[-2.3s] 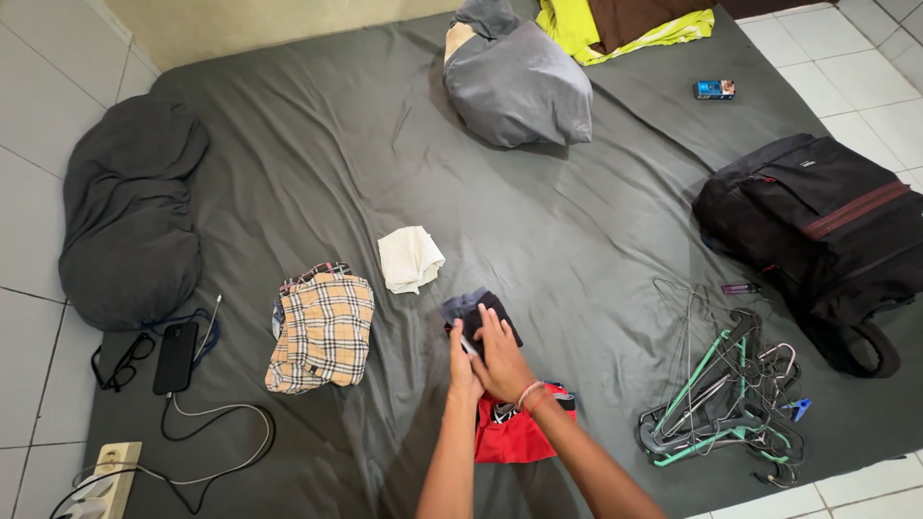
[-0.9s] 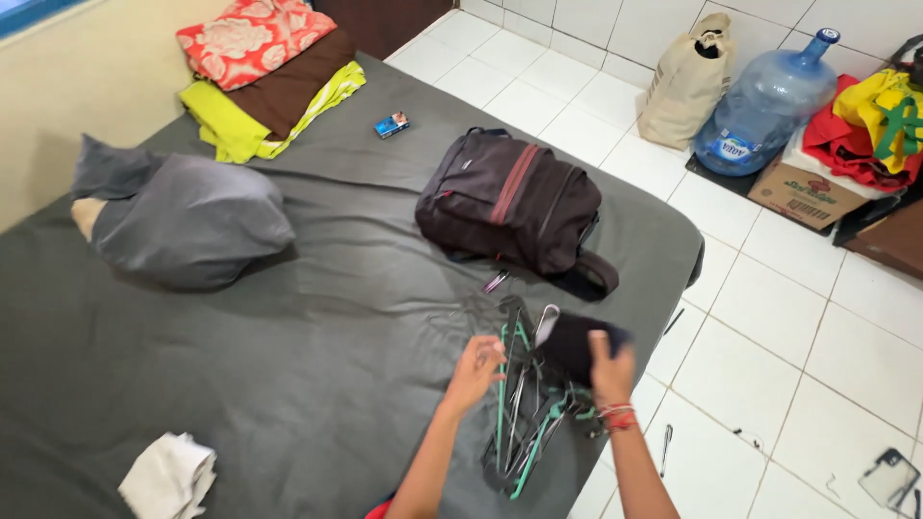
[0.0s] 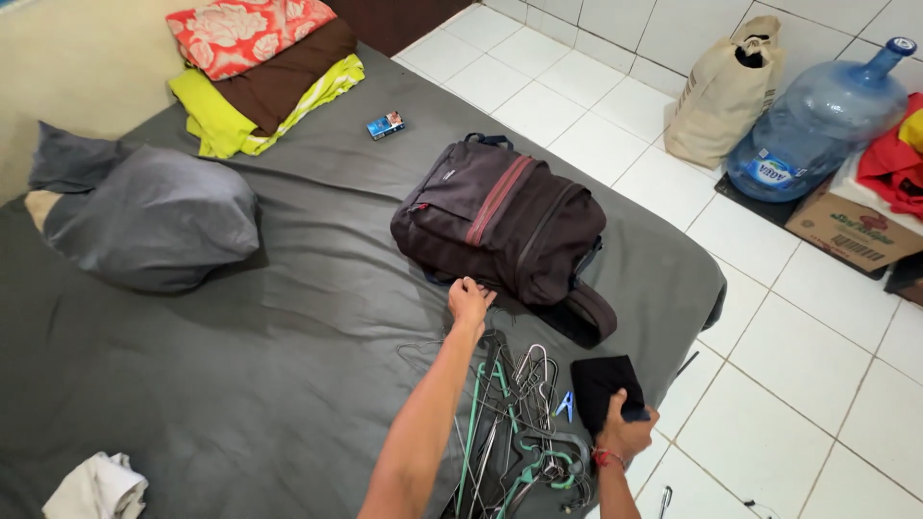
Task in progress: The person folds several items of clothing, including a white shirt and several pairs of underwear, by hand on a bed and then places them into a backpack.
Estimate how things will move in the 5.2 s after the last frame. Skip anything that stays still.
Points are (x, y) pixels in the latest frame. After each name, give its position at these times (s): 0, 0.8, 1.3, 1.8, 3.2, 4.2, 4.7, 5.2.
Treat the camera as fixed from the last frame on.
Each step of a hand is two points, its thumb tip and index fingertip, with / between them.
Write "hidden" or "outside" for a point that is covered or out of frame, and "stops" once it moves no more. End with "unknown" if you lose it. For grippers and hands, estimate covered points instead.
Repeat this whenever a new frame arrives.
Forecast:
dark navy underwear: (606, 389) (507, 412) (430, 478) (458, 405) outside outside outside outside
dark backpack with red stripe: (499, 226) (452, 268) (424, 321) (441, 316) (460, 335) (458, 352) (477, 377) (473, 390)
left hand: (466, 274)/(479, 284) (398, 266)/(416, 283) (361, 359)/(375, 381) (379, 353)/(381, 369) (416, 392)/(389, 364) (397, 427)/(406, 429) (460, 469)/(446, 439) outside/(474, 495)
right hand: (624, 386)/(638, 406) (520, 294)/(527, 291) (550, 306)/(553, 300) (544, 278)/(549, 274) (444, 381)/(438, 348) (435, 428)/(429, 408) (447, 488)/(444, 445) (449, 450)/(455, 440)

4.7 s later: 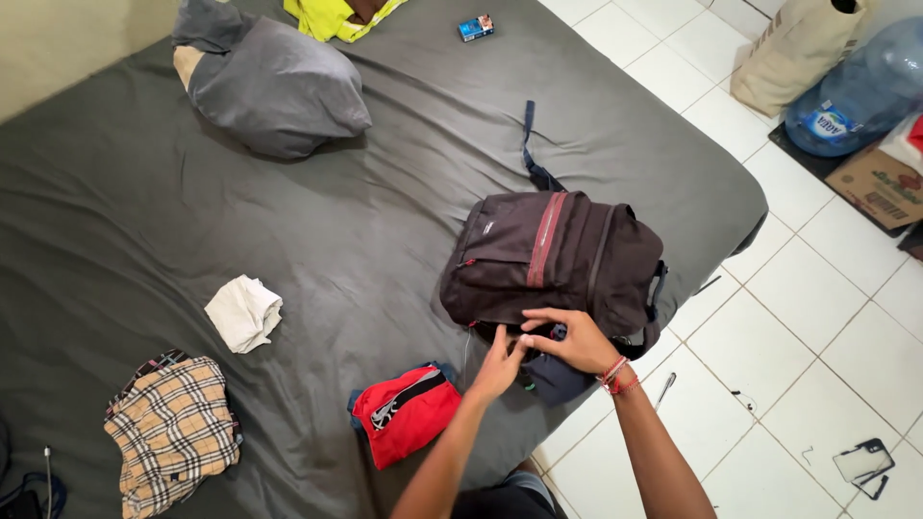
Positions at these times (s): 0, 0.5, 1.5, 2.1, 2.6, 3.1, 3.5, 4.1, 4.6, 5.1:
dark navy underwear: (557, 375) (520, 401) (456, 371) (516, 385) (510, 377) (534, 346) (518, 347) (498, 343) (503, 350) (495, 346)
left hand: (529, 335)/(512, 317) (512, 369)/(537, 356) (446, 329)/(490, 325) (526, 379)/(511, 355) (529, 368)/(523, 364) (518, 333)/(498, 338) (496, 334)/(486, 329) (493, 341)/(488, 336) (491, 341)/(482, 337) (486, 339)/(477, 336)
right hand: (524, 343)/(521, 314) (539, 309)/(544, 303) (501, 373)/(479, 348) (523, 384)/(517, 357) (513, 412)/(526, 343) (546, 355)/(551, 316) (532, 366)/(533, 324) (513, 341)/(526, 331) (520, 344)/(522, 325) (507, 331)/(500, 328)

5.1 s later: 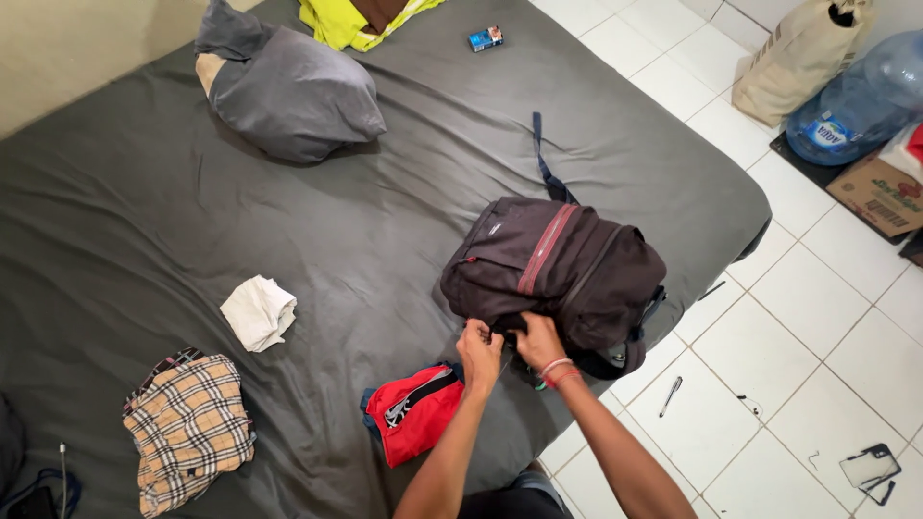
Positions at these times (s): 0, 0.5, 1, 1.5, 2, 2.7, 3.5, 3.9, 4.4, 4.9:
left hand: (493, 332)/(485, 329) (496, 331)/(487, 331) (489, 335)/(483, 330) (485, 333)/(474, 330) (479, 336)/(473, 335) (460, 305)/(450, 319) (470, 324)/(456, 333) (504, 328)/(499, 323) (491, 319)/(493, 310) (494, 321)/(491, 305)
right hand: (513, 324)/(507, 321) (505, 347)/(520, 351) (507, 352)/(519, 352) (517, 347)/(531, 360) (476, 332)/(466, 335) (472, 337)/(472, 348) (490, 350)/(482, 346) (500, 332)/(497, 340) (510, 324)/(504, 331) (631, 361)/(616, 366)

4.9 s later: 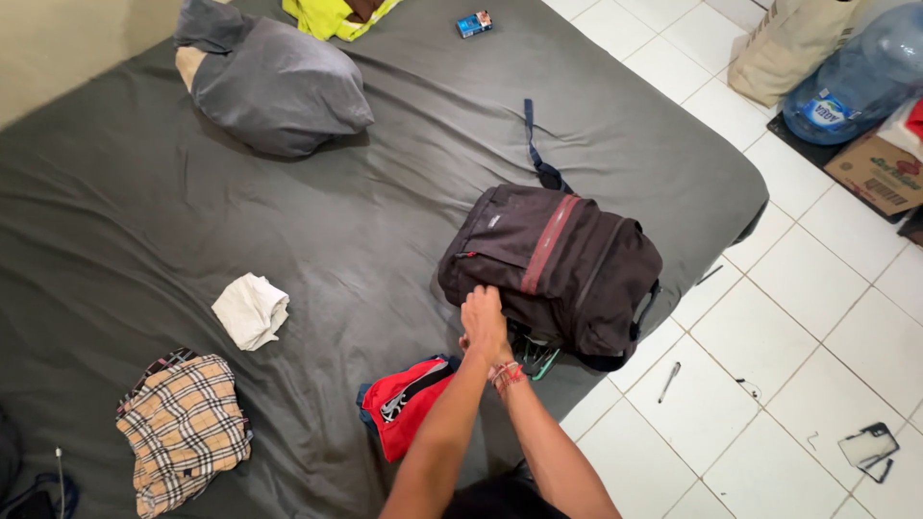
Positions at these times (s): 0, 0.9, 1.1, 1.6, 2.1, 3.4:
left hand: (498, 315)/(495, 299) (463, 290)/(466, 301) (463, 294)/(471, 305) (485, 315)/(492, 328) (474, 323)/(481, 337) (452, 304)/(455, 317)
right hand: (641, 354)/(624, 359) (482, 315)/(470, 321) (486, 324)/(476, 328) (509, 342)/(494, 313) (504, 345)/(484, 312) (478, 313)/(474, 320)

